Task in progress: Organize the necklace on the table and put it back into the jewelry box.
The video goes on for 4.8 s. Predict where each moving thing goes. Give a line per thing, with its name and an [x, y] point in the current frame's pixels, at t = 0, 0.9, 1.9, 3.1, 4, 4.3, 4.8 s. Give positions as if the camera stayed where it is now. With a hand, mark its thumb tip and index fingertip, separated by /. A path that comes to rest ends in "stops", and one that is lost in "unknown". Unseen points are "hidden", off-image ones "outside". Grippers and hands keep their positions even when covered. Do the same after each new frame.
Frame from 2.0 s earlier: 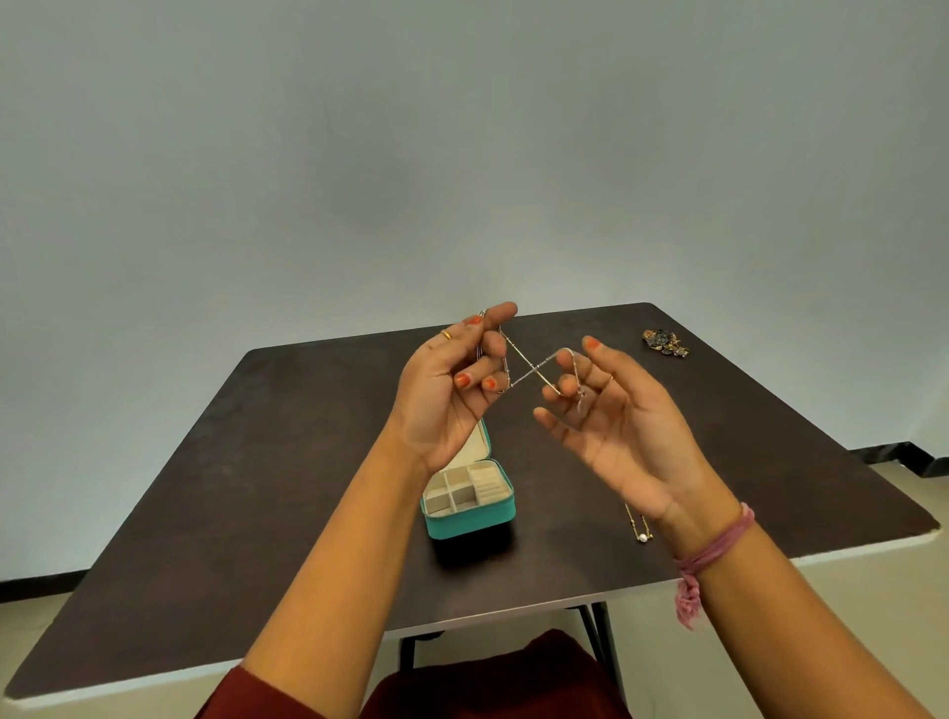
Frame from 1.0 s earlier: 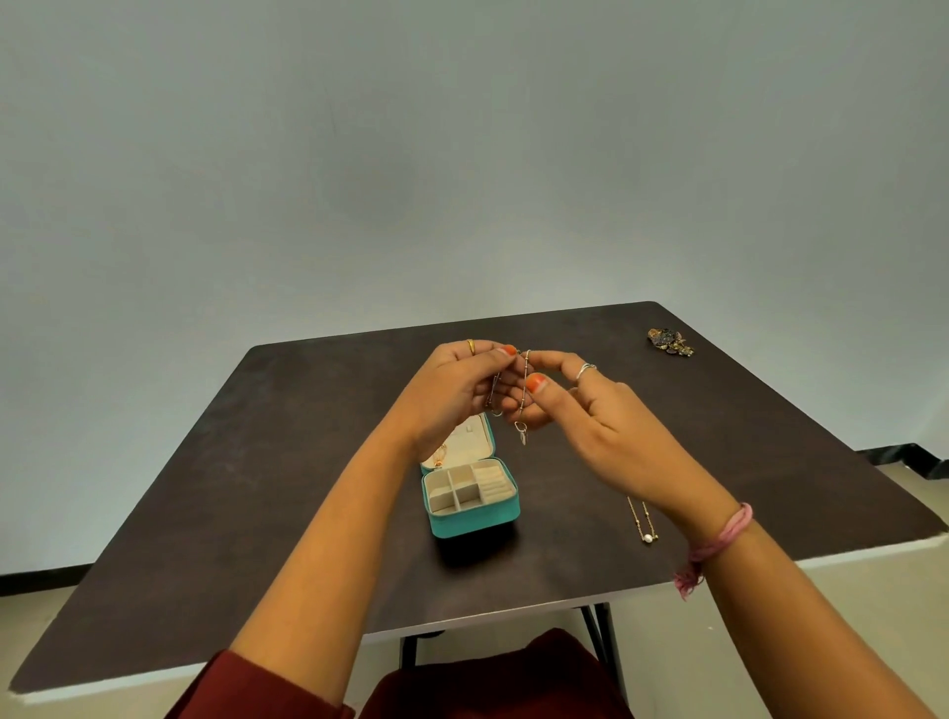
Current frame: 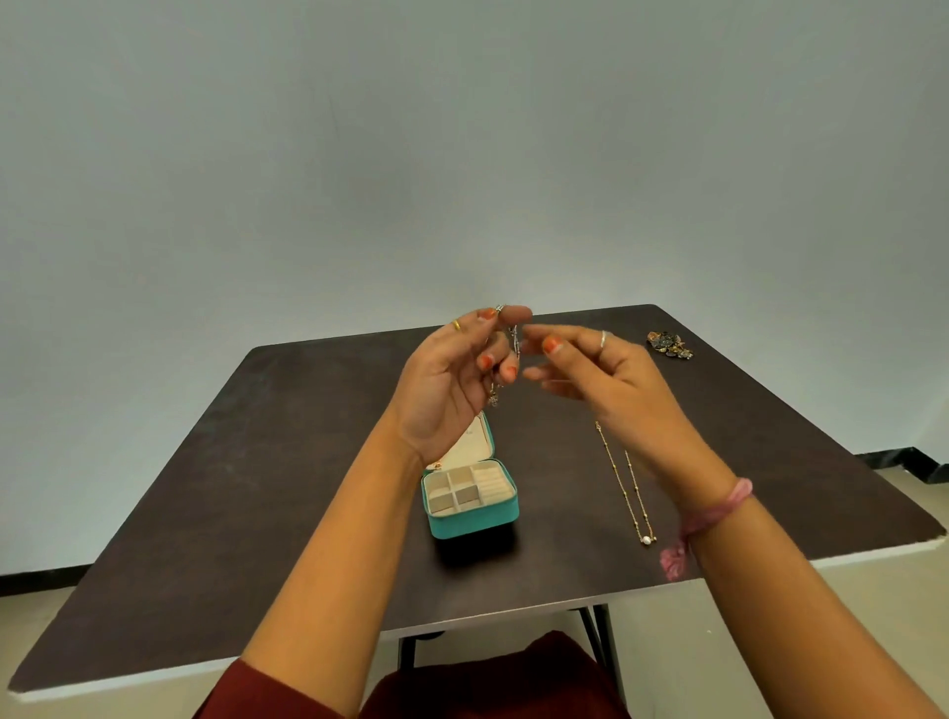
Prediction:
silver chain necklace with pendant: [509, 353] [507, 377] [453, 364] [456, 433] [457, 435] stops
left hand: [492, 317]/[529, 317] [496, 356]/[515, 351] [451, 397]/[445, 370] [419, 439]/[416, 441] stops
right hand: [544, 344]/[520, 327] [501, 336]/[496, 347] [456, 333]/[453, 336] [454, 410]/[451, 399] [466, 423]/[464, 414] [457, 405]/[464, 400] [455, 417]/[458, 388]

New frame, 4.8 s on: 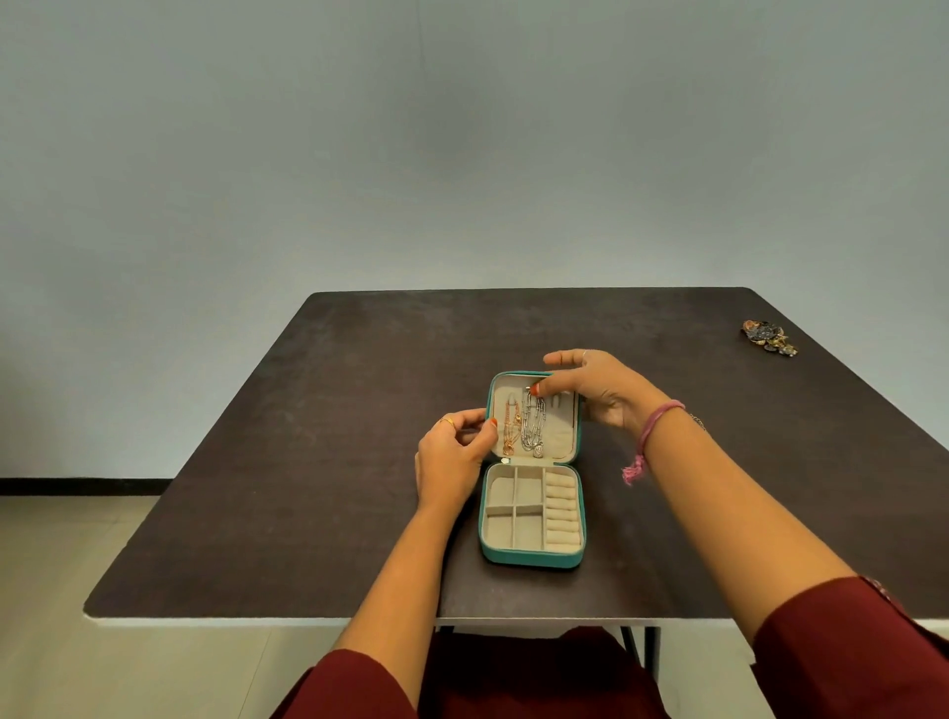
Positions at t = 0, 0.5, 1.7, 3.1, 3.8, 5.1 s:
gold necklace with pearl: [708, 455] [708, 455] [708, 455] [744, 498] [903, 447] hidden
teal jewelry box: [534, 471] [535, 471] [530, 468] [607, 512] stops
left hand: [494, 420]/[491, 414] [494, 419]/[490, 412] [487, 417]/[481, 412] [446, 417]/[445, 402] [648, 330]/[676, 320] [666, 231]/[708, 237]
right hand: [533, 397]/[536, 363] [534, 394]/[530, 355] [546, 388]/[544, 361] [710, 401]/[701, 407] [752, 310]/[748, 317] [677, 413]/[657, 387]

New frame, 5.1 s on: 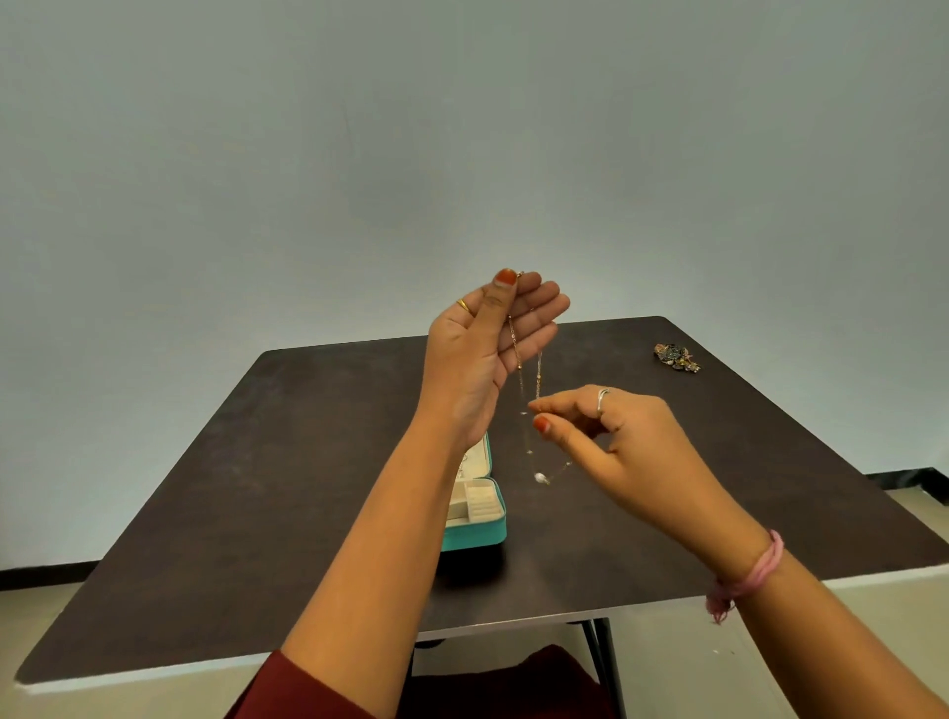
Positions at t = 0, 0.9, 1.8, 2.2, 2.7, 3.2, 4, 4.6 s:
gold necklace with pearl: [531, 388] [562, 422] [519, 404] [535, 423] [534, 425] [526, 421] [509, 407] [504, 400]
left hand: [508, 279]/[540, 282] [555, 343]/[584, 369] [511, 321]/[536, 319] [542, 362]/[563, 365] [544, 392]/[559, 417] [527, 384]/[562, 409] [502, 373]/[516, 401] [495, 384]/[510, 406]
right hand: [539, 419]/[524, 400] [575, 327]/[574, 354] [543, 417]/[536, 401] [546, 404]/[527, 386] [554, 394]/[542, 374] [535, 383]/[518, 360] [522, 420]/[500, 397] [526, 392]/[514, 398]

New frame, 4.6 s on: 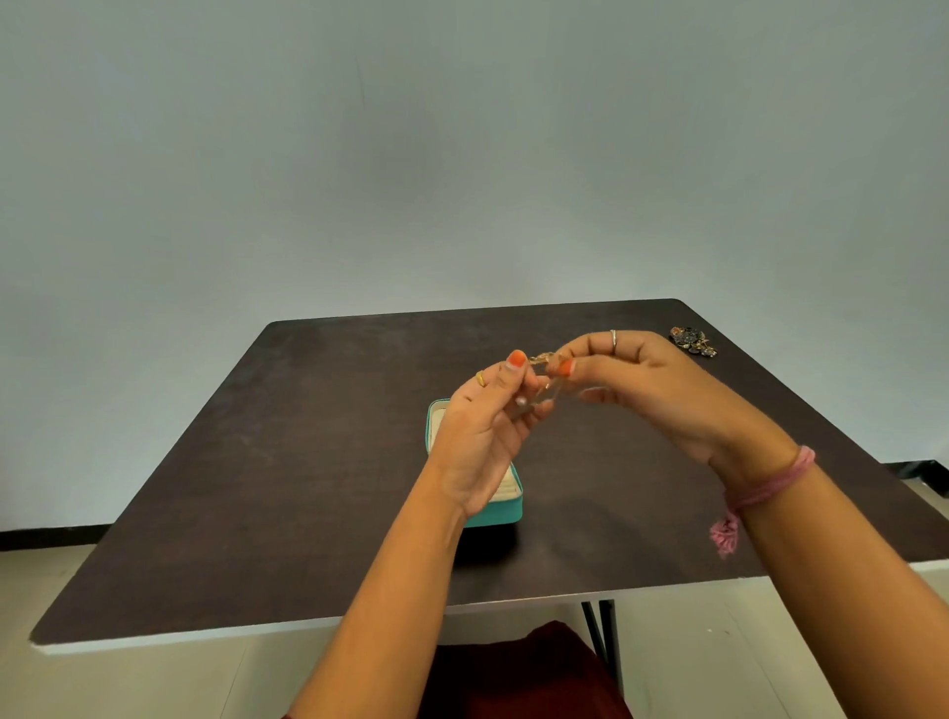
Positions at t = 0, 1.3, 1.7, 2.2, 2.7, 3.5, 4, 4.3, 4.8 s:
gold necklace with pearl: [543, 377] [548, 400] [541, 394] [528, 381] [509, 388] [491, 423] stops
left hand: [524, 360]/[541, 383] [542, 379]/[556, 391] [555, 419]/[550, 403] [535, 414]/[522, 389] [413, 406]/[411, 396] [435, 433]/[425, 421] [435, 440]/[421, 417] stops
right hand: [555, 370]/[542, 376] [555, 395]/[541, 412] [543, 373]/[536, 387] [529, 353]/[520, 361] [513, 355]/[503, 364] [487, 398]/[486, 394] [493, 411]/[492, 397] [497, 418]/[489, 397] [483, 398]/[491, 374]

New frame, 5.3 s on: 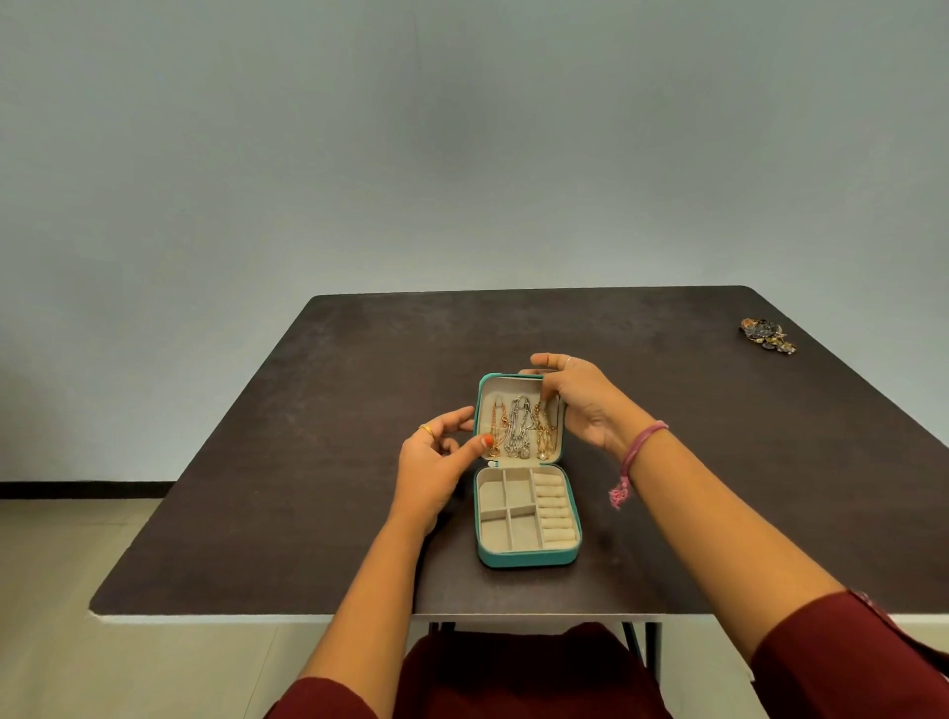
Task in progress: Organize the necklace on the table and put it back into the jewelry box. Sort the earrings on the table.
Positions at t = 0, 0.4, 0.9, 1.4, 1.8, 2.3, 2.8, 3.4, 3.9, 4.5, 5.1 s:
pile of earrings: [767, 335] [767, 335] [767, 335] [767, 335] [767, 335] [767, 335] [766, 331] [747, 338] [740, 393] [759, 436] [747, 437]
left hand: [488, 438]/[472, 409] [486, 436]/[471, 413] [491, 476]/[467, 423] [476, 469]/[468, 426] [526, 384]/[505, 358] [719, 394]/[682, 367] [716, 384]/[683, 358] [711, 385]/[682, 360] [714, 408]/[695, 377] [766, 475]/[728, 404] [721, 444]/[698, 397]
right hand: [542, 394]/[525, 361] [560, 426]/[573, 395] [573, 467]/[572, 433] [569, 465]/[565, 436] [637, 439]/[643, 406] [789, 399]/[825, 357] [748, 333]/[774, 305] [737, 341]/[734, 328] [725, 401]/[715, 377] [784, 471]/[782, 424] [824, 446]/[816, 437]

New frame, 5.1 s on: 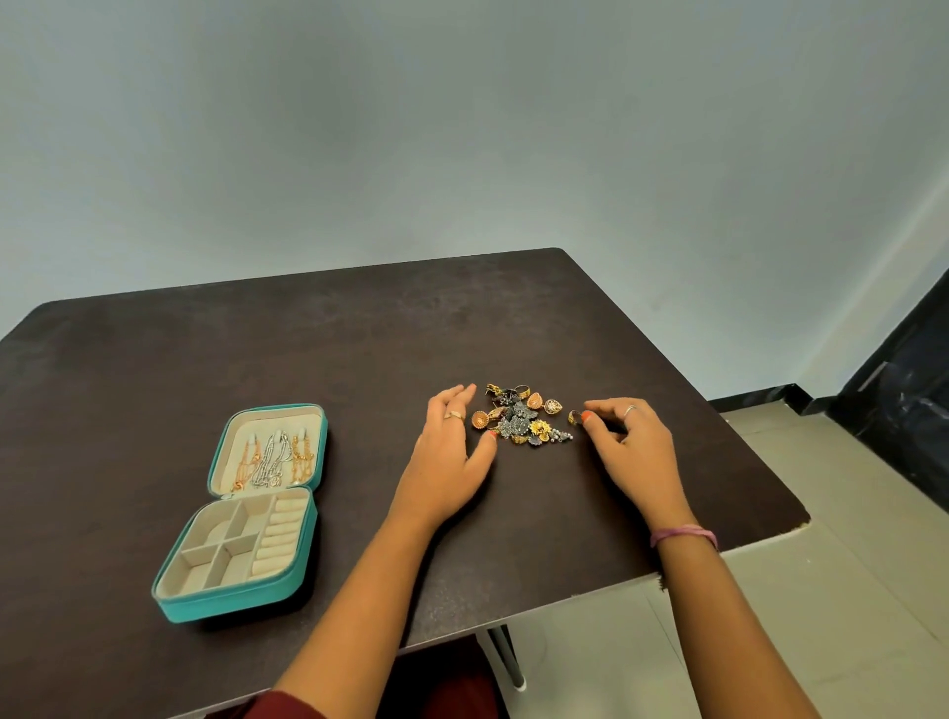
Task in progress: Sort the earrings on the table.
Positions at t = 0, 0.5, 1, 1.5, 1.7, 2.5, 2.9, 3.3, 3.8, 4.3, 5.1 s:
gold ring: [574, 418] [575, 417] [579, 426] [486, 402] [391, 431] [364, 443] stops
gold ring: hidden hidden hidden hidden hidden [514, 395] [519, 391] [517, 371] [372, 468] [365, 467] [365, 467]
left hand: [490, 430]/[471, 382] [454, 467]/[458, 452] [424, 517]/[431, 509] [425, 520]/[434, 510] [423, 525]/[433, 514] [418, 521]/[434, 512] [420, 516]/[434, 510] [422, 515]/[436, 511] [428, 517]/[434, 519] [423, 522]/[429, 530] [425, 518]/[432, 529]
right hand: [588, 414]/[584, 405] [580, 417]/[575, 413] [586, 414]/[583, 419] [496, 403]/[492, 403] [408, 434]/[402, 432] [477, 360]/[468, 355] [531, 387]/[521, 391] [529, 367]/[523, 372] [376, 460]/[375, 460] [434, 420]/[421, 418] [509, 436]/[506, 428]

